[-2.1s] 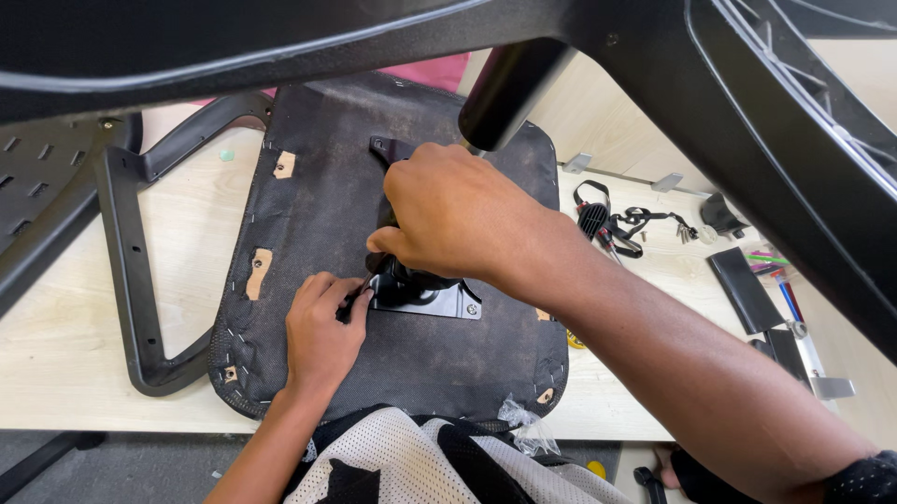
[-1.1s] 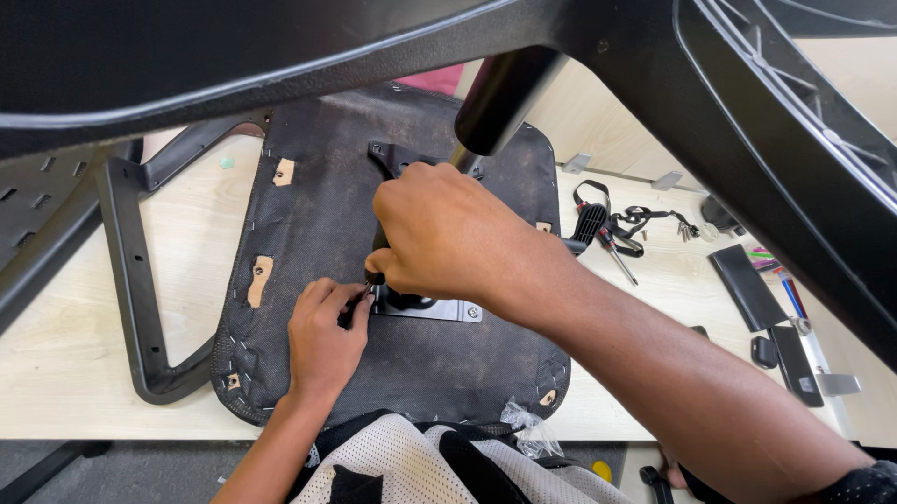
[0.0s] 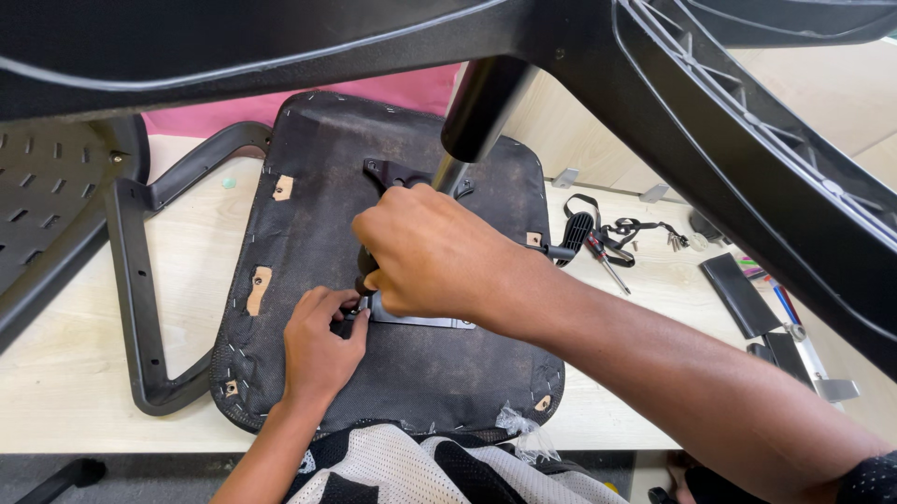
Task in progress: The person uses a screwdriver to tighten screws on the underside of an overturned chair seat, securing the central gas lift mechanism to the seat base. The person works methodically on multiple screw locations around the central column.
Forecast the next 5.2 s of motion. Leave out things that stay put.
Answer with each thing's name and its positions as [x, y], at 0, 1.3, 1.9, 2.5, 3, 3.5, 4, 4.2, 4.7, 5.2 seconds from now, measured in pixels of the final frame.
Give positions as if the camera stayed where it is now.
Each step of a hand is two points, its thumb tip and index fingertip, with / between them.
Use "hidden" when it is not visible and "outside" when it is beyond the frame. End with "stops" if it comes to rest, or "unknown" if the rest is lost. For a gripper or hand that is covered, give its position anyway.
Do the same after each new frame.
black-handled screwdriver: [366, 266] [490, 235] [535, 284] [519, 281] [527, 277] [516, 286] [523, 268] [523, 276] [516, 288] [518, 278]
left hand: [362, 312]/[355, 297] [380, 321]/[370, 322] [474, 330]/[466, 315] [478, 319]/[468, 314] stops
right hand: [381, 279]/[397, 265] [503, 225]/[520, 220] [543, 290]/[555, 271] [515, 283]/[552, 291] [525, 289]/[526, 252] [514, 279]/[557, 282] [544, 269]/[530, 235] [553, 279]/[544, 249] [520, 280]/[564, 296] [549, 276]/[533, 241]

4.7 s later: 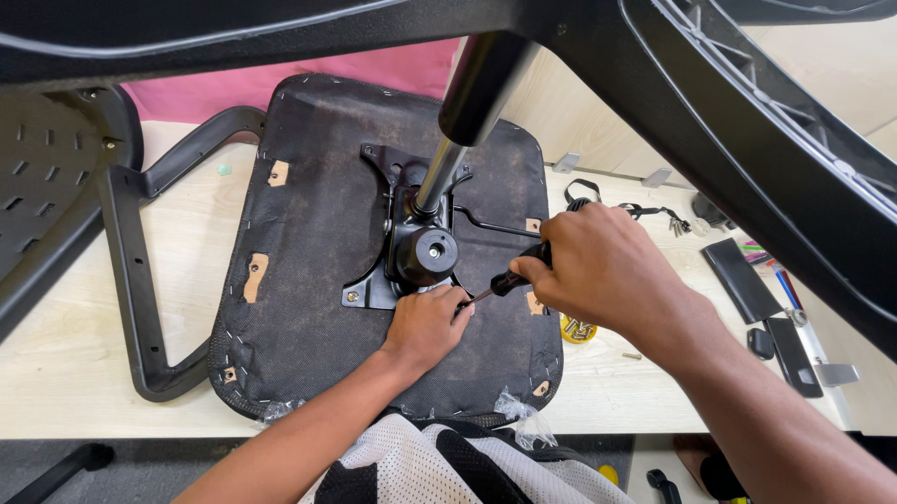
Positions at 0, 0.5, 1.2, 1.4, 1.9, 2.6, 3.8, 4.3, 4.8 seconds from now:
black-handled screwdriver: [512, 277] [514, 267] [512, 278] [510, 275] [515, 274] [508, 277] [658, 298] [617, 369] [609, 368]
left hand: [472, 308]/[463, 307] [472, 308]/[462, 308] [471, 310]/[463, 308] [471, 310]/[462, 307] [472, 312]/[459, 309] [469, 311]/[458, 306] [465, 333]/[465, 313] [420, 325]/[411, 329] [369, 293]/[361, 299]
right hand: [515, 269]/[560, 285] [545, 264]/[528, 229] [522, 269]/[552, 273] [513, 264]/[542, 259] [518, 282]/[522, 235] [505, 282]/[524, 258] [640, 261]/[644, 258] [587, 332]/[600, 341] [576, 333]/[585, 333]

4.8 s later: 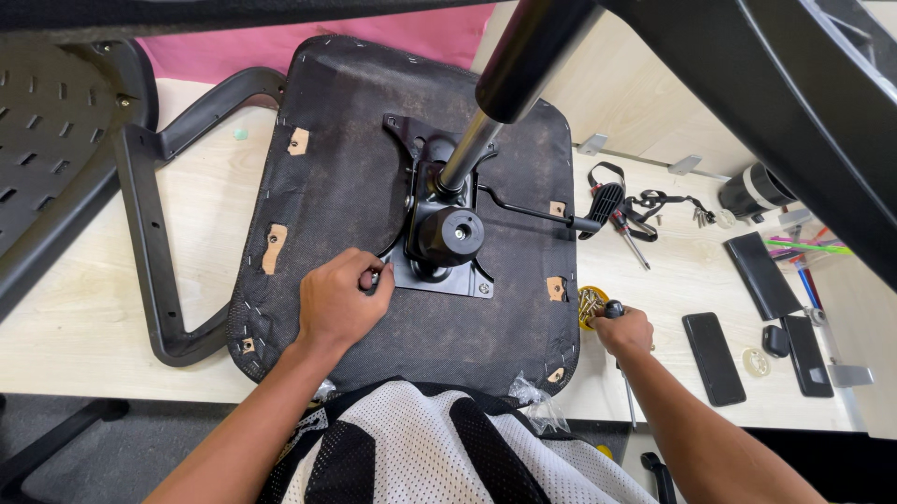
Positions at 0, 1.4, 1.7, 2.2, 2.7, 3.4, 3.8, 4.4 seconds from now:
black-handled screwdriver: [621, 357] [651, 267] [651, 214] [577, 150] [535, 137] [514, 146] [514, 144] [524, 127]
small metal screw: hidden [630, 248] [622, 203] [547, 149] [506, 145] hidden hidden hidden
left hand: [387, 268]/[378, 274] [407, 212]/[384, 188] [468, 189]/[434, 128] [502, 180]/[486, 123] [457, 181]/[473, 156] [461, 137]/[466, 128] [479, 154]/[477, 139] [486, 137]/[482, 126]
right hand: [590, 320]/[599, 321] [628, 259]/[633, 271] [623, 209]/[627, 211] [549, 157]/[558, 155] [516, 151]/[525, 151] [496, 163]/[514, 158] [496, 164]/[509, 161] [496, 146]/[515, 144]

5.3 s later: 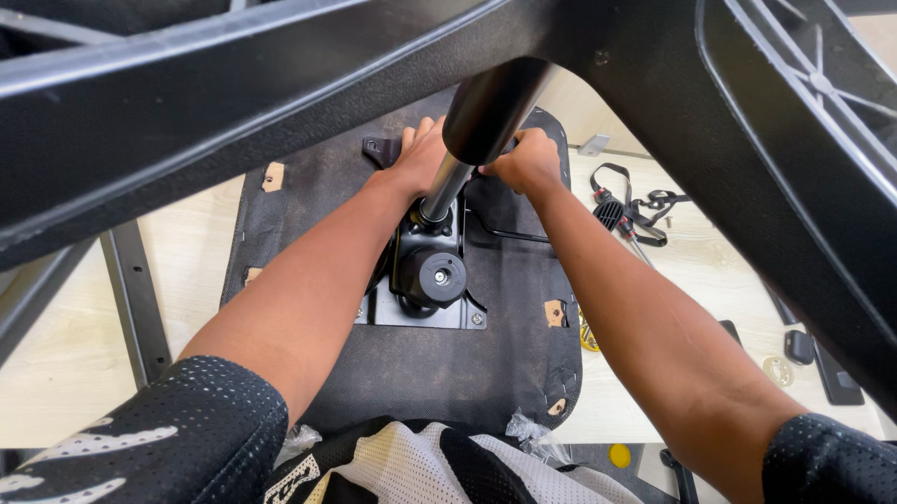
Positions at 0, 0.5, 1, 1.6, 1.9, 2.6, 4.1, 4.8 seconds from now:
black-handled screwdriver: [510, 144] [511, 139] [514, 138] hidden hidden hidden hidden [539, 137]
left hand: [466, 176]/[472, 151] [465, 171]/[469, 147] [464, 165]/[466, 146] [466, 162]/[469, 139] [464, 173]/[466, 147] [469, 158]/[468, 149] [465, 159]/[464, 153] [476, 161]/[465, 154]
right hand: [482, 170]/[501, 150] [484, 169]/[504, 143] [482, 165]/[509, 144] [478, 164]/[505, 146] [483, 160]/[506, 152] [482, 143]/[511, 133] [481, 156]/[513, 141] [550, 76]/[544, 88]

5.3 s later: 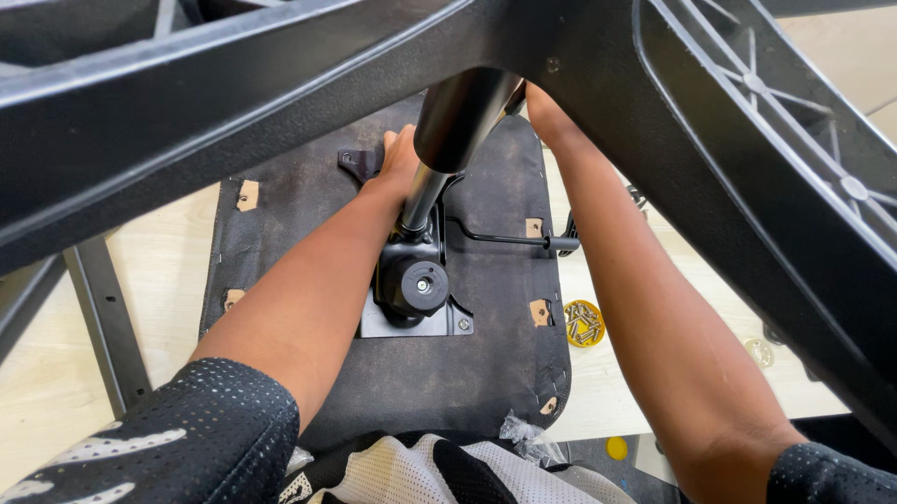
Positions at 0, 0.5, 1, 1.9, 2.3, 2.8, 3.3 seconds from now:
left hand: [450, 162]/[445, 164] [458, 167]/[446, 157] [457, 167]/[449, 165] [457, 160]/[449, 150] [457, 164]/[449, 150] [454, 159]/[447, 152] [451, 141]/[442, 158]
right hand: [539, 62]/[533, 68] [525, 70]/[517, 70] [512, 82]/[502, 81] [505, 88]/[496, 81] [510, 84]/[504, 71] [486, 81]/[474, 86] [486, 81]/[473, 90]

